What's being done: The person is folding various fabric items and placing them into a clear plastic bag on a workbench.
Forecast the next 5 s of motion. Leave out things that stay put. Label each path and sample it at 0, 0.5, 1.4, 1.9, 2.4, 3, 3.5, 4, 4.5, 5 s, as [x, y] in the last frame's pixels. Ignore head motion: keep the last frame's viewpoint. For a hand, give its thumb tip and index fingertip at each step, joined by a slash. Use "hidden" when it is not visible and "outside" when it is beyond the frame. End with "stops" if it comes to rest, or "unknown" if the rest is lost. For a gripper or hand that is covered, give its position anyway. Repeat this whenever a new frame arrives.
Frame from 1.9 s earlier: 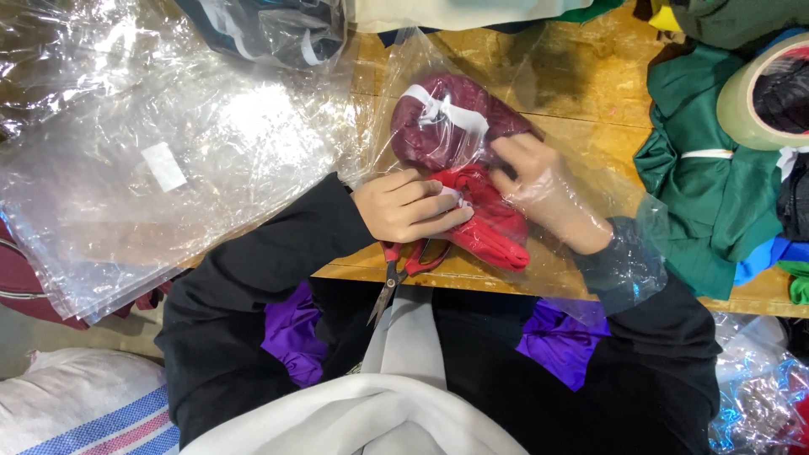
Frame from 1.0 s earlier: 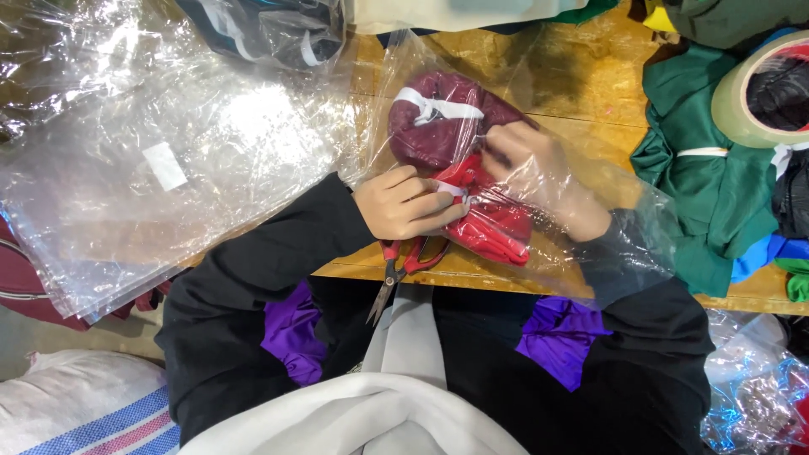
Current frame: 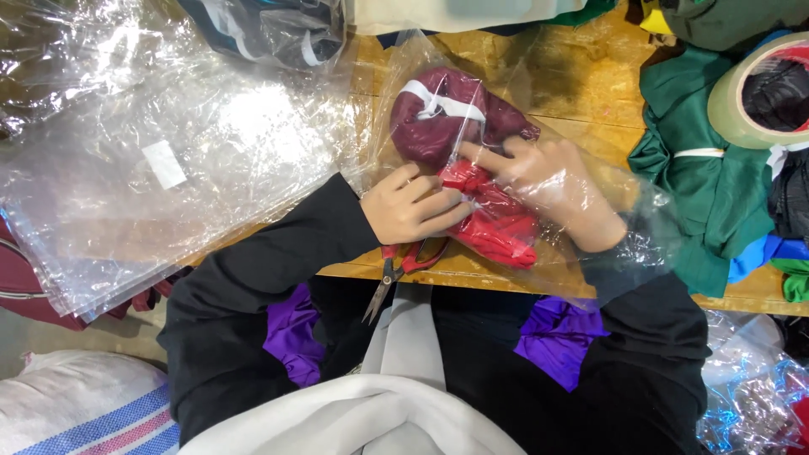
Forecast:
red fabric bundle with white tie: [489, 217] [493, 211] [486, 225] [506, 226] [517, 230] [525, 222] stops
clear plastic bag: [512, 179] [509, 178] [510, 183] [513, 181] [516, 177] [510, 184] [521, 173] [525, 177] [528, 176] [534, 172]
left hand: [459, 222]/[464, 204] [458, 222]/[459, 203] [469, 223]/[481, 197] [473, 235]/[496, 220] [474, 231]/[492, 215] [466, 239]/[492, 199] [422, 150]/[390, 99] [424, 156]/[411, 120] [429, 167]/[403, 137] [442, 163]/[453, 46]
right hand: [513, 160]/[468, 152] [482, 156]/[480, 156] [491, 178]/[461, 168] [454, 163]/[463, 139] [456, 173]/[448, 127] [480, 160]/[470, 121] [483, 164]/[463, 116] [476, 179]/[480, 68] [474, 158]/[486, 92] [483, 149]/[475, 89]

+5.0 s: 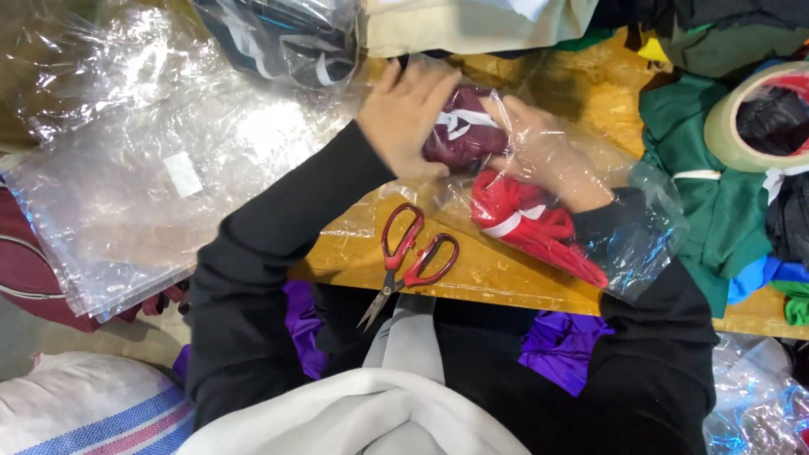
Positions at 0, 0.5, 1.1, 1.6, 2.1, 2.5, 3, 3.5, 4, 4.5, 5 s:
maroon fabric bundle with white tie: [463, 129] [467, 135] [467, 121] [464, 122] [482, 123] [490, 126] stops
red fabric bundle with white tie: [528, 224] [528, 224] [528, 224] [528, 224] [528, 224] [536, 203] [513, 195] [513, 204] [515, 202] [531, 213] [533, 216]
clear plastic bag: [537, 185] [546, 183] [541, 179] [553, 179] [552, 176] [543, 179] [542, 176] [534, 177] stops
left hand: [448, 174]/[460, 64] [456, 160]/[452, 107] [460, 190]/[458, 99] [451, 154]/[459, 83] [452, 154]/[461, 82] [454, 152]/[458, 86] [454, 159]/[462, 85] stops
right hand: [489, 162]/[481, 104] [463, 177]/[473, 96] [461, 141]/[483, 90] [471, 141]/[486, 87] [509, 169]/[502, 99] [539, 237]/[542, 169] [502, 207]/[494, 167] [503, 235]/[504, 172] [504, 229]/[495, 156] [521, 244]/[514, 192] [518, 236]/[516, 176]

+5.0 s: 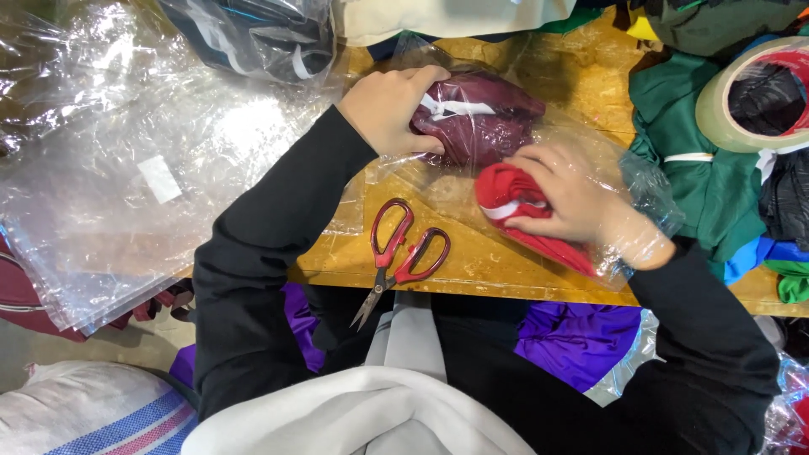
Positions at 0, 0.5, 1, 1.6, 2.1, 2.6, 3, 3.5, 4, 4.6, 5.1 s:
red fabric bundle with white tie: [526, 212] [531, 215] [541, 197] [543, 212] [537, 214] [531, 215] [531, 213] [522, 214] [492, 214] [421, 164] [427, 171]
clear plastic bag: [527, 167] [523, 167] [528, 164] [524, 166] [521, 168] [519, 170] [524, 169] [519, 171] [520, 183] [512, 186] [513, 189]
left hand: [443, 150]/[443, 74] [443, 151]/[442, 76] [443, 150]/[441, 74] [444, 152]/[442, 77] [443, 151]/[442, 77] [442, 153]/[443, 81] [442, 153]/[443, 80] [443, 155]/[445, 83] [465, 216]/[491, 157] [501, 275]/[490, 263] [502, 276]/[489, 264]
right hand: [511, 226]/[507, 164] [530, 245]/[501, 177] [567, 198]/[543, 163] [535, 210]/[529, 170] [539, 199]/[520, 160] [527, 239]/[521, 156] [515, 243]/[515, 152] [523, 247]/[506, 178] [482, 214]/[466, 166] [414, 189]/[432, 151] [464, 222]/[446, 172]

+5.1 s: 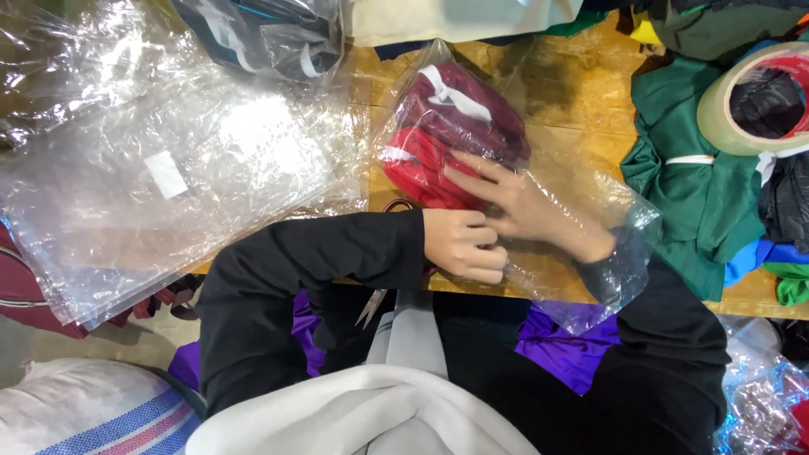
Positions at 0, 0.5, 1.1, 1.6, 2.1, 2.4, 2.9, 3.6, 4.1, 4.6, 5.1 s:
maroon fabric bundle with white tie: [460, 112] [460, 112] [460, 112] [460, 112] [527, 47] [532, 140] [544, 122] [543, 106] [547, 138] [551, 84] [458, 114]
red fabric bundle with white tie: [427, 169] [407, 159] [418, 164] [416, 158] [431, 111] [438, 151] [447, 125] [443, 120] [457, 139] [457, 88] [412, 182]
clear plastic bag: [512, 188] [512, 180] [510, 175] [511, 173] [481, 55] [521, 97] [527, 91] [511, 82] [538, 90] [618, 168] [516, 160]
left hand: [500, 273]/[487, 262] [510, 267]/[494, 258] [512, 268]/[504, 253] [508, 215]/[540, 200] [404, 26]/[449, 15] [430, 45]/[468, 46] [463, 113]/[454, 56] [443, 90]/[451, 64] [463, 98]/[474, 97] [468, 125]/[488, 111] [502, 213]/[503, 142]
right hand: [463, 220]/[446, 171] [437, 192]/[422, 159] [477, 208]/[458, 191] [513, 180]/[505, 155] [622, 125]/[665, 76] [506, 179]/[520, 128] [540, 156]/[560, 98] [545, 134]/[548, 99] [593, 107]/[575, 98] [626, 123]/[614, 53] [658, 149]/[638, 181]

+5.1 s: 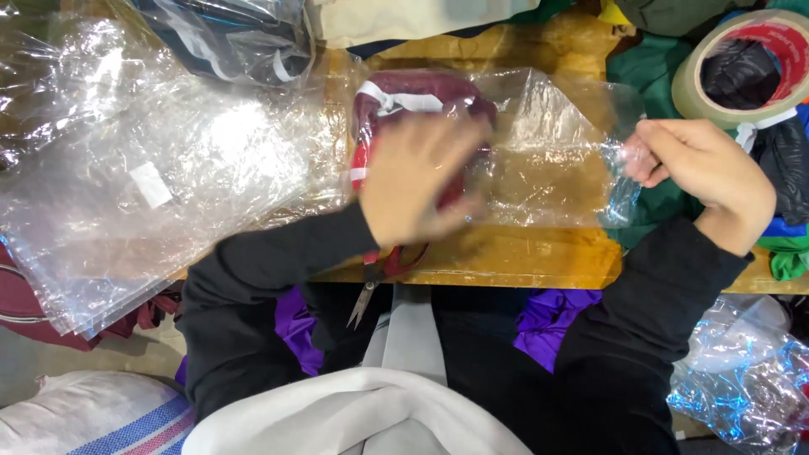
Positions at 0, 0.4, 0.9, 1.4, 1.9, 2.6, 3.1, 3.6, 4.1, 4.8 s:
maroon fabric bundle with white tie: [423, 104] [428, 111] [425, 113] [438, 122] [427, 118] [421, 126] [422, 124] [432, 131] [424, 115] [422, 114]
red fabric bundle with white tie: [394, 177] [408, 177] [406, 177] [409, 186] [411, 185] [417, 193] [417, 190] [416, 193] [417, 190] [410, 181]
clear plastic bag: [496, 148] [497, 149] [489, 147] [491, 168] [488, 161] [492, 167] [493, 164] [492, 166] [490, 159] [481, 155]
left hand: [481, 201]/[477, 129] [403, 78]/[358, 29] [367, 92]/[333, 69] [378, 105]/[372, 73] [377, 109]/[373, 75] [382, 123]/[388, 91] [379, 119]/[385, 90] [382, 122]/[391, 89] [379, 119]/[388, 88] [380, 110]/[381, 84]
right hand: [640, 126]/[622, 160] [658, 115]/[627, 146] [631, 147]/[640, 129] [598, 217]/[565, 199] [468, 131]/[470, 92] [461, 139]/[438, 111] [450, 165]/[448, 101] [460, 137]/[462, 112] [447, 128]/[450, 73] [440, 154]/[441, 84]

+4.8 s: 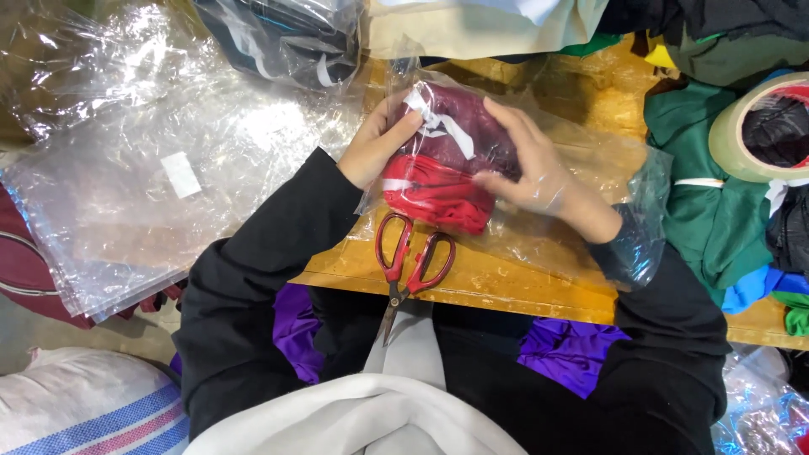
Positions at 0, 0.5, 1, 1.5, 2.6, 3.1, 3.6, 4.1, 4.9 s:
maroon fabric bundle with white tie: [458, 130] [444, 128] [455, 131] [449, 120] [450, 115] stops
red fabric bundle with white tie: [437, 195] [433, 193] [442, 210] [429, 180] [428, 174] stops
left hand: [423, 125]/[424, 98] [426, 126]/[419, 88] [462, 248]/[495, 173] [463, 235]/[496, 213] [468, 211]/[494, 187] [468, 210]/[494, 188] [465, 209]/[493, 189] [468, 209]/[495, 190] [464, 202]/[494, 185]
right hand: [475, 173]/[485, 105] [457, 175]/[479, 111] [466, 243]/[440, 203] [447, 202]/[425, 166] [495, 126]/[498, 105] [521, 125]/[532, 108] [483, 152]/[488, 132] [493, 153]/[480, 130] [471, 151]/[482, 139]

